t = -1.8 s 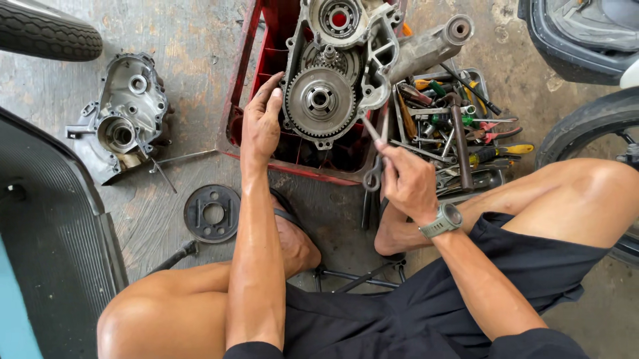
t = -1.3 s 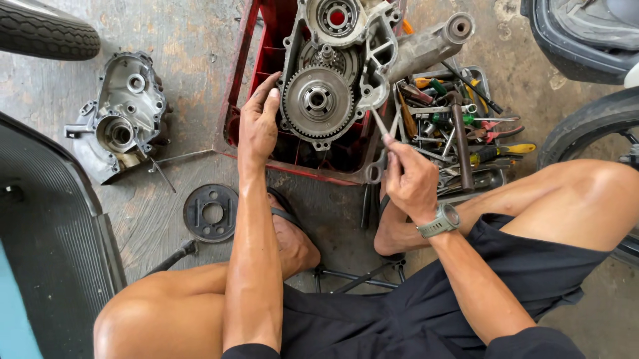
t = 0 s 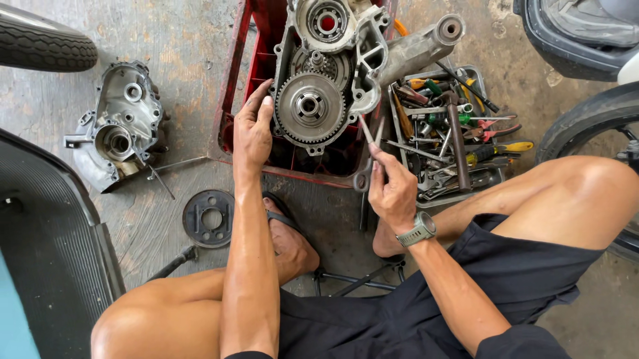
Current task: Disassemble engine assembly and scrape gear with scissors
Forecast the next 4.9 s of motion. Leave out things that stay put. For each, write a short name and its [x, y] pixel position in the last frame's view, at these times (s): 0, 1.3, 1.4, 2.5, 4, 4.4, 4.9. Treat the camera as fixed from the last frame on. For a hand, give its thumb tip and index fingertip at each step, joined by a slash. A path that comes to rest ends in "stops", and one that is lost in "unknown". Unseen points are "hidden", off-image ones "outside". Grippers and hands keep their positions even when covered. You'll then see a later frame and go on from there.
metal scissors with dark handles: [374, 154] [378, 152] [370, 153] [393, 141] [408, 116] [379, 149] [374, 148]
right hand: [377, 160]/[368, 151] [379, 159]/[370, 151] [376, 161]/[368, 153] [395, 149]/[383, 143] [415, 121]/[405, 123] [389, 154]/[377, 153] [383, 154]/[370, 150]

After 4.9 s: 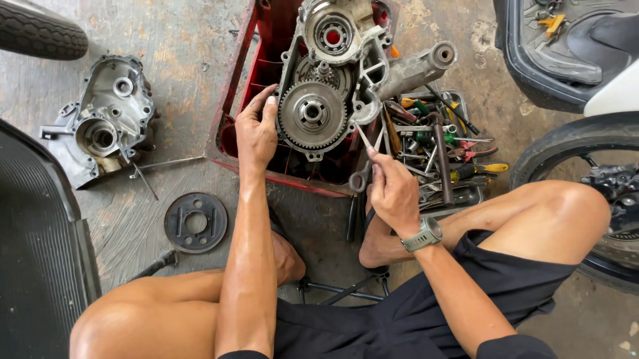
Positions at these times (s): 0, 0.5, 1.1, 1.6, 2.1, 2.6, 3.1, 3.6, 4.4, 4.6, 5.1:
metal scissors with dark handles: [373, 158] [373, 161] [375, 160] [368, 167] [350, 184] [355, 181] [357, 179] [359, 176] [352, 185] stops
right hand: [382, 164]/[369, 159] [381, 167]/[370, 163] [379, 169]/[367, 165] [371, 178]/[361, 173] [363, 188]/[352, 183] [364, 189]/[351, 178] [363, 188]/[352, 184] [363, 187]/[354, 182] [360, 193]/[348, 189] [362, 190]/[351, 184] [359, 190]/[350, 179]

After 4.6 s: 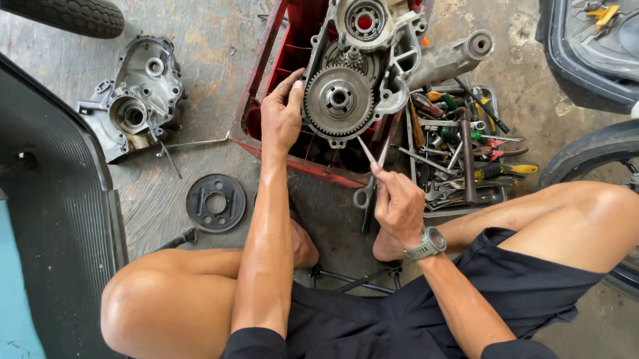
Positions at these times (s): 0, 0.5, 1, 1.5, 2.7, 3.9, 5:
metal scissors with dark handles: [376, 172] [375, 171] [378, 168] [381, 165] [382, 163] [367, 169] [339, 177]
left hand: [299, 84]/[305, 68] [301, 82]/[305, 68] [301, 83]/[305, 68] [301, 82]/[306, 68] [300, 84]/[304, 70] [300, 83]/[305, 68] [323, 135]/[298, 71]
right hand: [383, 178]/[373, 172] [381, 178]/[372, 166] [382, 176]/[374, 164] [384, 174]/[375, 163] [381, 177]/[375, 166] [369, 182]/[361, 170] [342, 188]/[338, 174]

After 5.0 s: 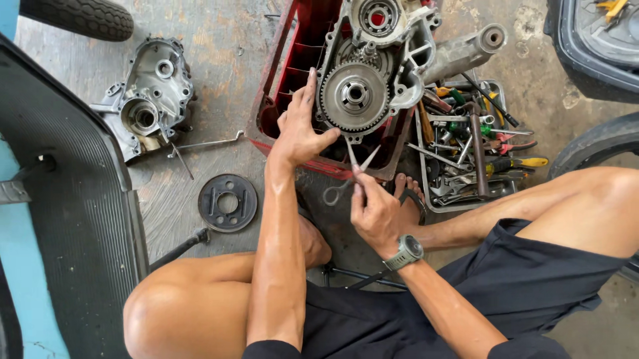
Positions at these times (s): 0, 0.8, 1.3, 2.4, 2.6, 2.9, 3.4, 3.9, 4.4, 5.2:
metal scissors with dark handles: [356, 175] [357, 175] [355, 172] [486, 124] [490, 93] [476, 76] [473, 71] outside outside outside
engine crankcase with large gear: [373, 59] [371, 60] [373, 58] [374, 57] [375, 56] [376, 54] [376, 73] [377, 42] [336, 40] [321, 61]
left hand: [338, 133]/[313, 70] [349, 153]/[310, 76] [345, 149]/[312, 76] [326, 27]/[317, 49] outside/[341, 32] outside/[343, 31] [344, 22]/[347, 57] [319, 22]/[346, 47] [273, 27]/[298, 26] [266, 82]/[279, 70]
right hand: [359, 185]/[355, 171] [355, 183]/[350, 172] [354, 182]/[348, 171] [466, 132]/[478, 121] [482, 85]/[472, 89] [470, 51]/[454, 76] [450, 48]/[451, 70] outside outside outside

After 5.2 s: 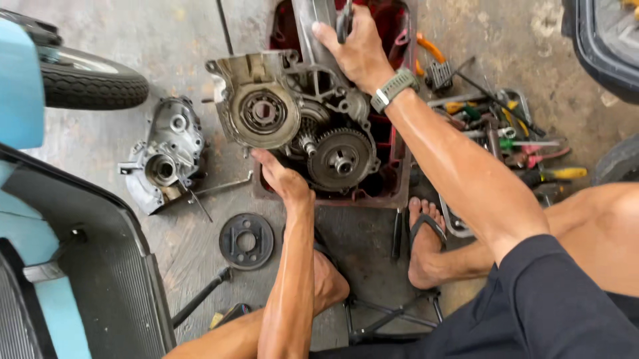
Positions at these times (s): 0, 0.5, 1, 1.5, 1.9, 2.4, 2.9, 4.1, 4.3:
metal scissors with dark handles: [345, 18] [353, 29] [360, 39] [404, 47] [406, 265] [387, 268] [372, 264] [395, 260] [411, 257]
engine crankcase with large gear: [308, 122] [306, 111] [321, 123] [318, 124] [317, 130] [315, 129] [315, 130] [336, 120] [350, 117]
left hand: [254, 153]/[270, 132] [207, 140]/[253, 130] [264, 132]/[292, 142] [267, 142]/[276, 137] [324, 200]/[273, 150] [341, 218]/[272, 163] [347, 221]/[273, 160] [332, 166]/[280, 155] [342, 155]/[277, 165]
right hand: [313, 26]/[337, 29] [309, 15]/[323, 28] [333, 56]/[339, 71] [386, 68]/[404, 66] [411, 295]/[420, 247] [393, 286]/[392, 258] [374, 278]/[381, 264] [398, 275]/[404, 274] [412, 270]/[419, 273]

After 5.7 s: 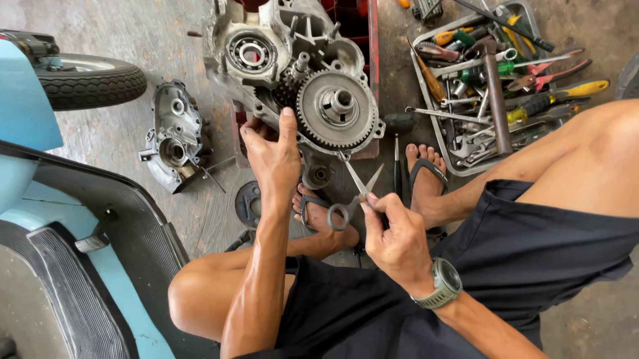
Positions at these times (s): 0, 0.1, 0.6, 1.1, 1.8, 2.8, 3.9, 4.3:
left hand: [293, 109]/[263, 116] [287, 111]/[265, 115] [286, 115]/[265, 119] [297, 120]/[262, 106] [352, 164]/[326, 130] [355, 167]/[326, 130] [359, 176]/[325, 131] [360, 175]/[325, 132]
right hand: [365, 203]/[370, 210] [370, 213]/[376, 214] [373, 219]/[380, 221] [374, 214]/[382, 216] [371, 211]/[376, 209] [375, 210]/[380, 209] stops

